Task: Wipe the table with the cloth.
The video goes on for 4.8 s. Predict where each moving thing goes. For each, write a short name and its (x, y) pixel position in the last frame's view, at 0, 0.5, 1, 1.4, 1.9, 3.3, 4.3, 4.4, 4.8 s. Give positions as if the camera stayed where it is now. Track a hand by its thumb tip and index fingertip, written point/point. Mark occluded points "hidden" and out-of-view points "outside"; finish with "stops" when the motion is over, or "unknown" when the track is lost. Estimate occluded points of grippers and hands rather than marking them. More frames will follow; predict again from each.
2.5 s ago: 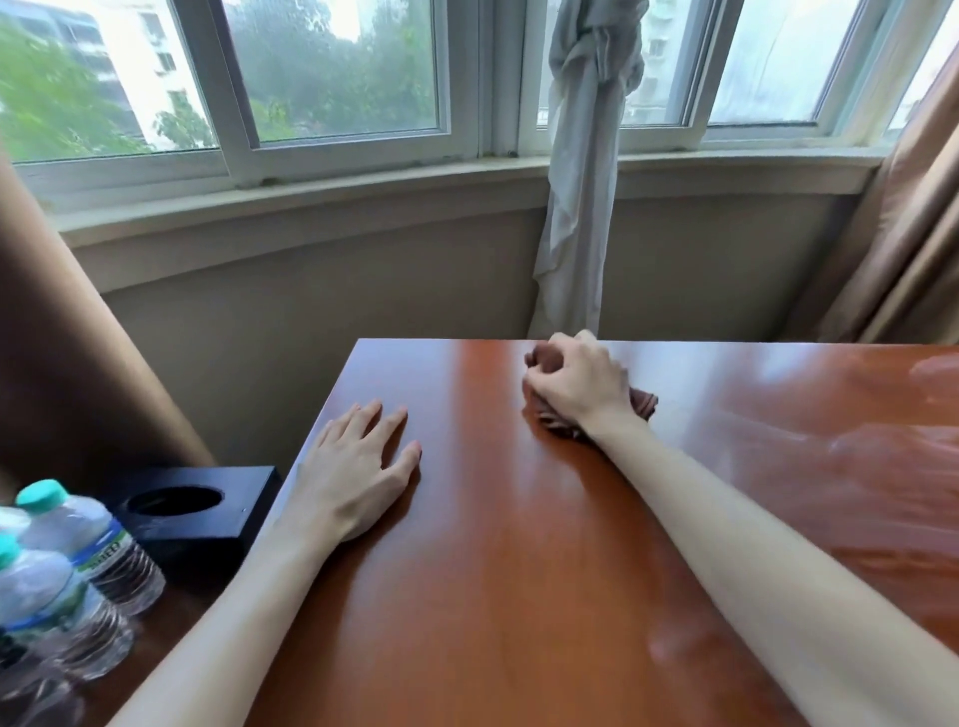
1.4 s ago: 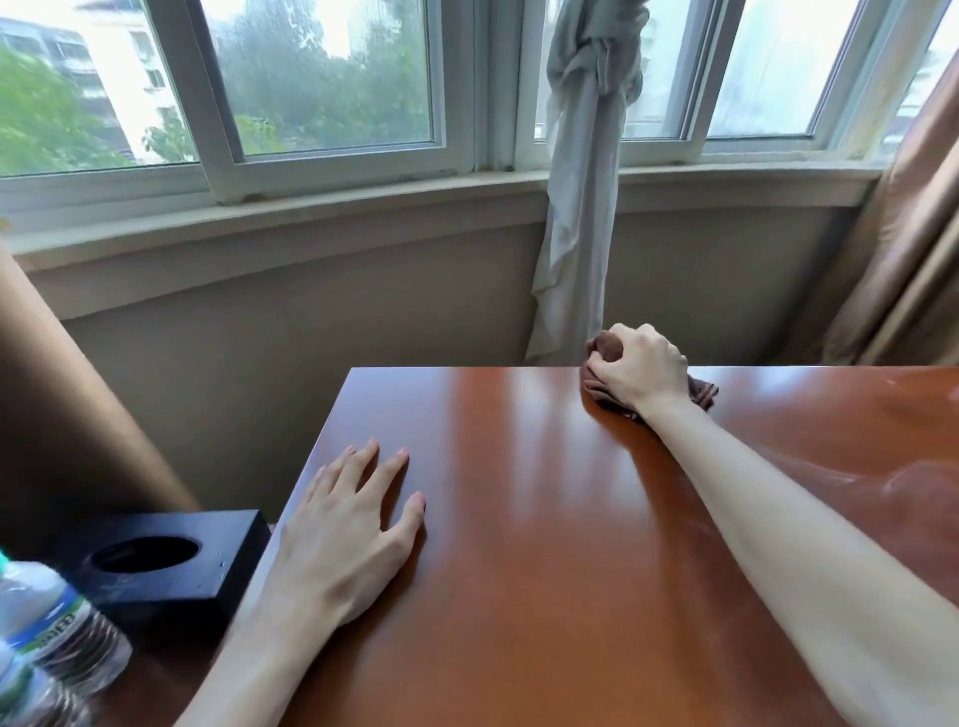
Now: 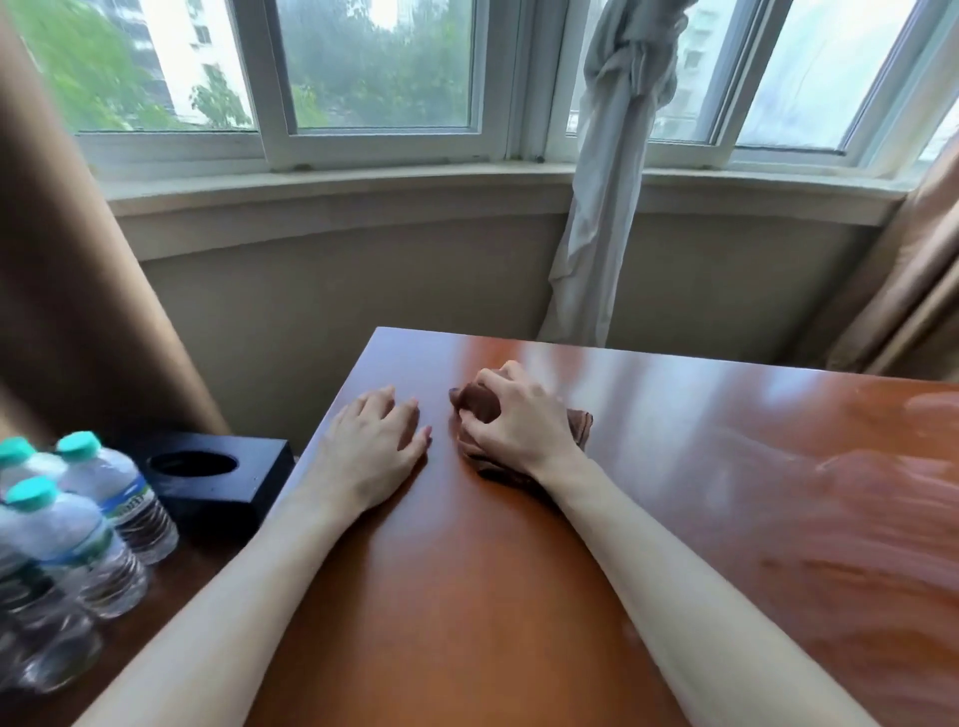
brown cloth: (514, 427) (538, 633) outside (529, 578) outside (395, 367) outside outside (404, 705)
left hand: (426, 429)/(412, 402) outside/(279, 717) outside outside outside (275, 533)/(268, 488) outside outside outside
right hand: (465, 412)/(480, 402) (448, 605)/(480, 577) outside (458, 524)/(486, 500) outside (349, 367)/(357, 356) outside outside (295, 705)/(336, 640)

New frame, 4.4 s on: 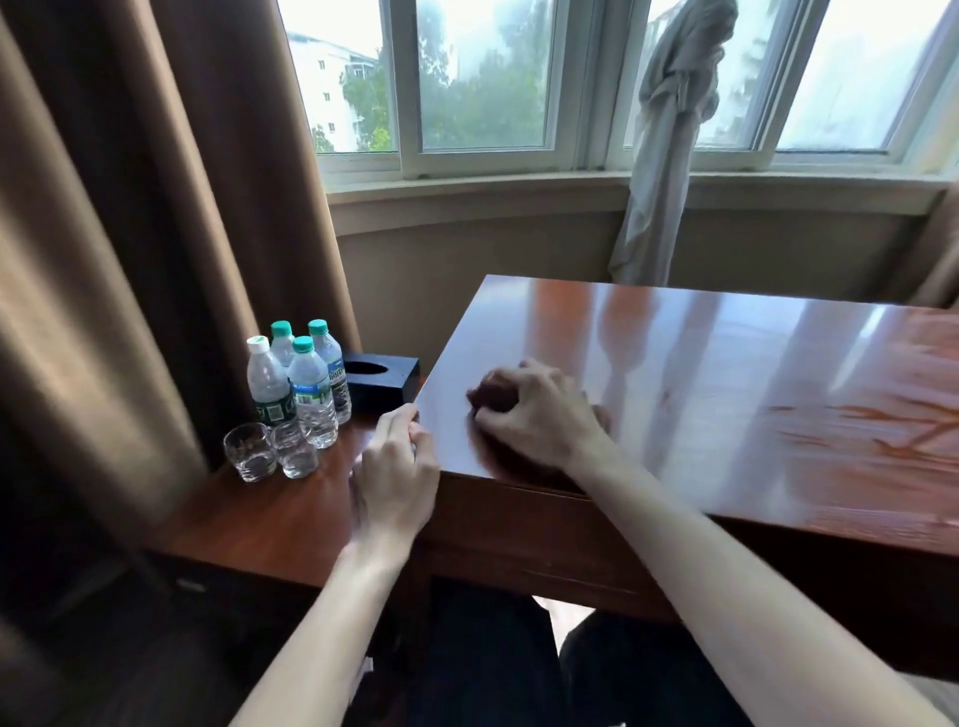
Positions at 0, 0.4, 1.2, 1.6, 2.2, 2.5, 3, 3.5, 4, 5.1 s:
brown cloth: (529, 408) (545, 392) (539, 335) (553, 279) (565, 357) (570, 323) (576, 279) (566, 353) (591, 279) (597, 287)
left hand: (414, 426)/(417, 405) (414, 436)/(414, 407) (478, 340)/(470, 327) (495, 323)/(480, 303) (497, 328)/(480, 312) (496, 329)/(481, 312) (495, 326)/(483, 306) stops
right hand: (476, 408)/(485, 393) (495, 379)/(507, 367) (499, 332)/(507, 327) (524, 273)/(534, 273) (527, 364)/(527, 354) (534, 318)/(541, 315) (545, 275)/(554, 276) (534, 367)/(530, 355) (558, 277)/(564, 275) (565, 282)/(573, 283)

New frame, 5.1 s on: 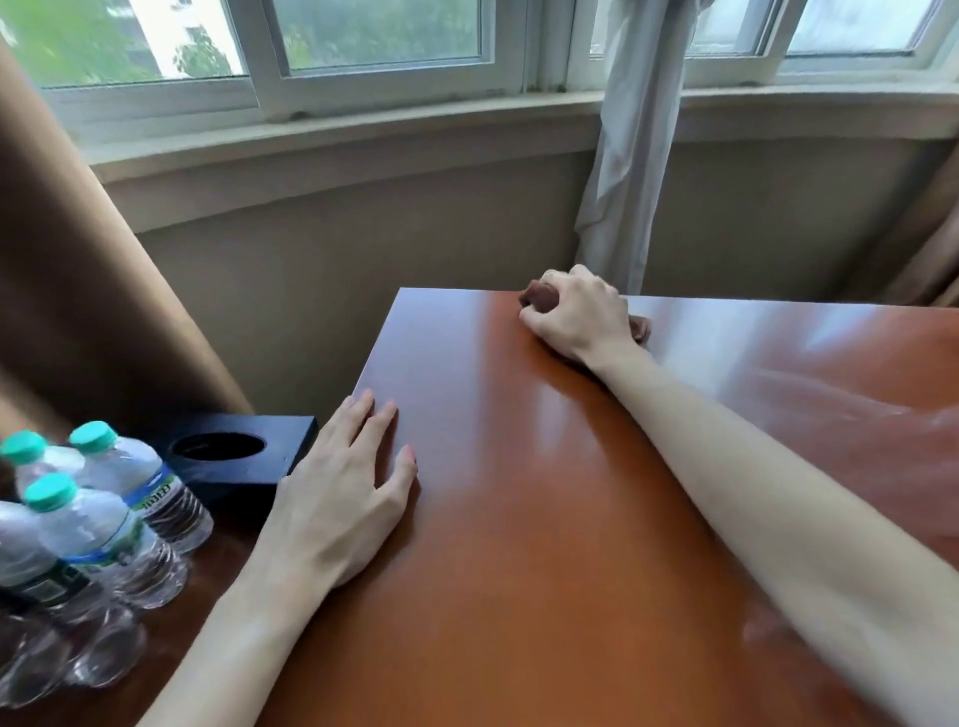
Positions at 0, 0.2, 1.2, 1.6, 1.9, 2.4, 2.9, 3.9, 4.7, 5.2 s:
brown cloth: (578, 315) (568, 294) (571, 308) (539, 372) (556, 661) (564, 304) (524, 531) (490, 411) (433, 306) (395, 383)
left hand: (407, 443)/(395, 392) (407, 444)/(395, 390) (405, 442)/(392, 392) (408, 448)/(393, 398) (407, 452)/(393, 403) (406, 443)/(395, 389) (409, 452)/(396, 400) (408, 445)/(396, 399) (405, 444)/(398, 388) (369, 466)/(383, 456)
right hand: (526, 309)/(539, 305) (517, 288)/(531, 287) (520, 299)/(537, 296) (480, 370)/(497, 359) (484, 725)/(479, 655) (517, 294)/(534, 295) (454, 568)/(462, 517) (421, 412)/(439, 396) (390, 312)/(401, 300) (330, 398)/(356, 380)

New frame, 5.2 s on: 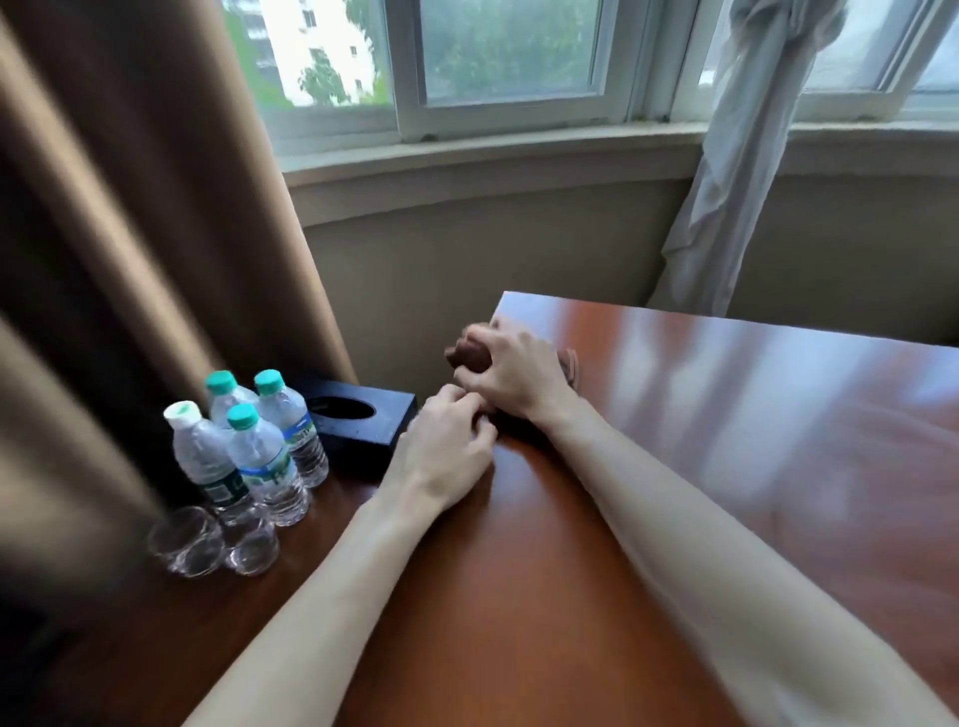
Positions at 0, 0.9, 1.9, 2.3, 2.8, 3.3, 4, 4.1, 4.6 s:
brown cloth: (506, 364) outside outside outside (608, 615) outside outside (601, 622) (615, 400)
left hand: (489, 420)/(496, 418) (260, 667)/(296, 639) (356, 645)/(381, 565) (354, 645)/(380, 567) (361, 636)/(376, 563) (369, 625)/(380, 558) (388, 631)/(380, 556) (414, 618)/(413, 540) (520, 414)/(511, 381)
right hand: (459, 368)/(474, 359) outside/(371, 684) outside/(409, 706) outside (520, 589)/(547, 552) outside/(434, 681) outside/(495, 668) (513, 605)/(537, 561) (559, 380)/(573, 372)

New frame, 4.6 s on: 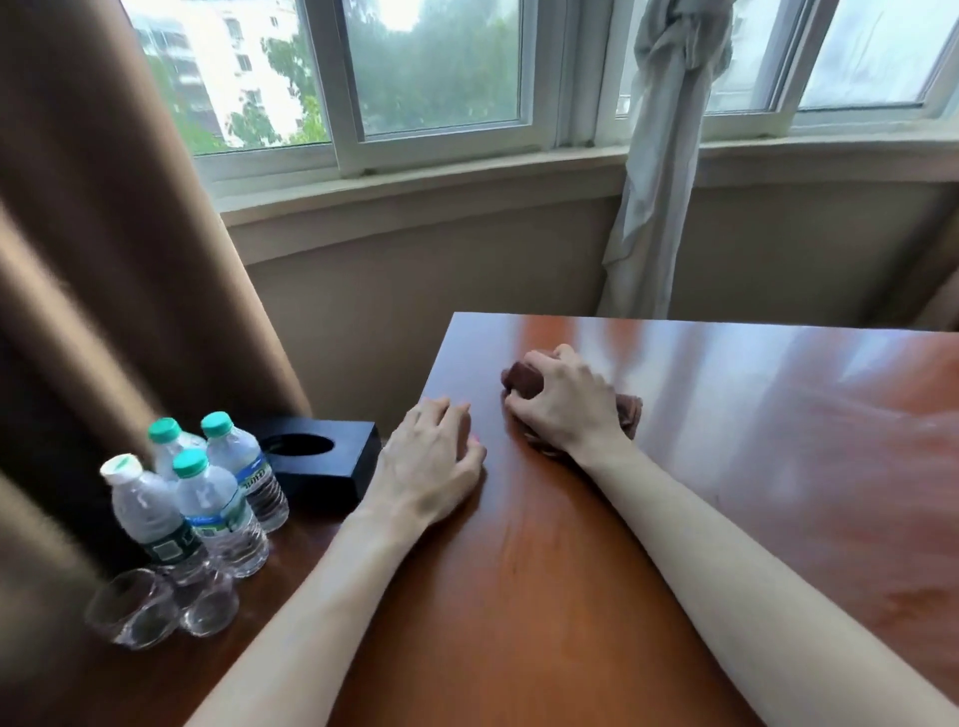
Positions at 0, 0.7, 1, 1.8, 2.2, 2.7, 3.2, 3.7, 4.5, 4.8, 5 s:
brown cloth: (566, 406) (584, 454) (600, 525) (604, 401) (650, 549) (619, 318) (666, 578) (628, 360) (689, 591) (658, 384) (650, 315)
right hand: (511, 393)/(525, 383) (524, 440)/(539, 431) (532, 517)/(539, 485) (552, 400)/(561, 392) (587, 555)/(591, 521) (576, 311)/(587, 307) (610, 599)/(603, 559) (581, 352)/(588, 342) (629, 608)/(621, 569) (606, 373)/(613, 363) (606, 309)/(614, 304)

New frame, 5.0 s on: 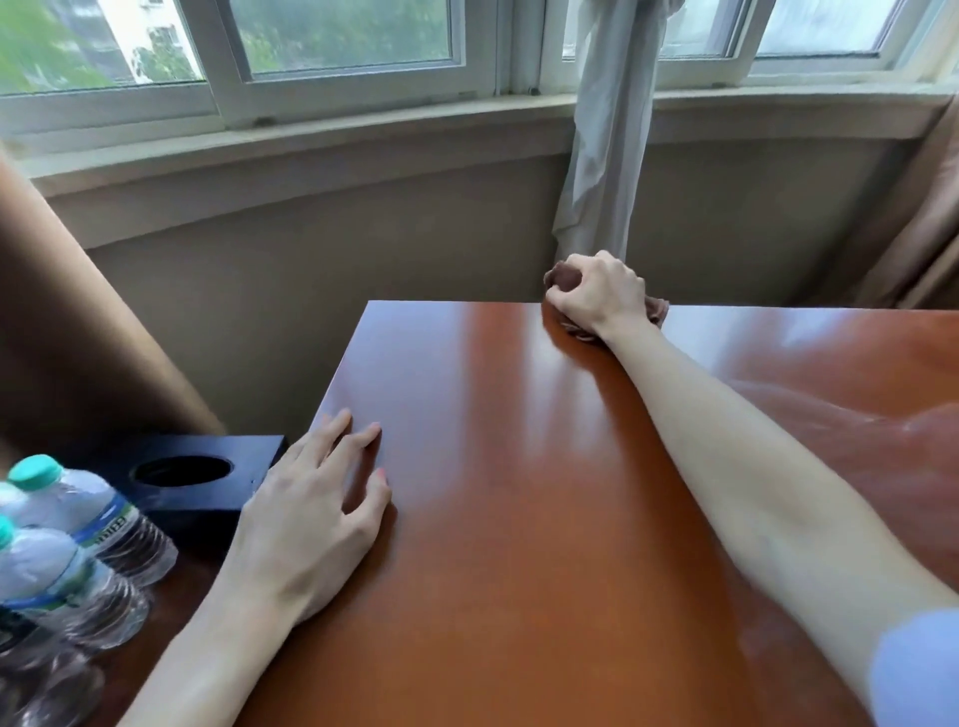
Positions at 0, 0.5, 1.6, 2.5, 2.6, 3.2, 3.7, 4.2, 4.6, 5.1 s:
brown cloth: (601, 301) (634, 581) (624, 469) (608, 312) (610, 360) (628, 446) (541, 356) (643, 443) (612, 320) outside
left hand: (379, 472)/(377, 421) (379, 479)/(377, 436) (373, 472)/(377, 427) (374, 464)/(377, 417) (374, 466)/(378, 422) (370, 470)/(375, 428) (370, 465)/(375, 418) (369, 471)/(373, 423) (372, 468)/(376, 416) (371, 602)/(388, 541)
right hand: (550, 295)/(560, 288) (553, 585)/(559, 544) (555, 471)/(562, 450) (557, 310)/(572, 303) (555, 357)/(565, 344) (560, 439)/(573, 422) (489, 360)/(504, 346) (581, 451)/(588, 423) (562, 312)/(578, 307) outside

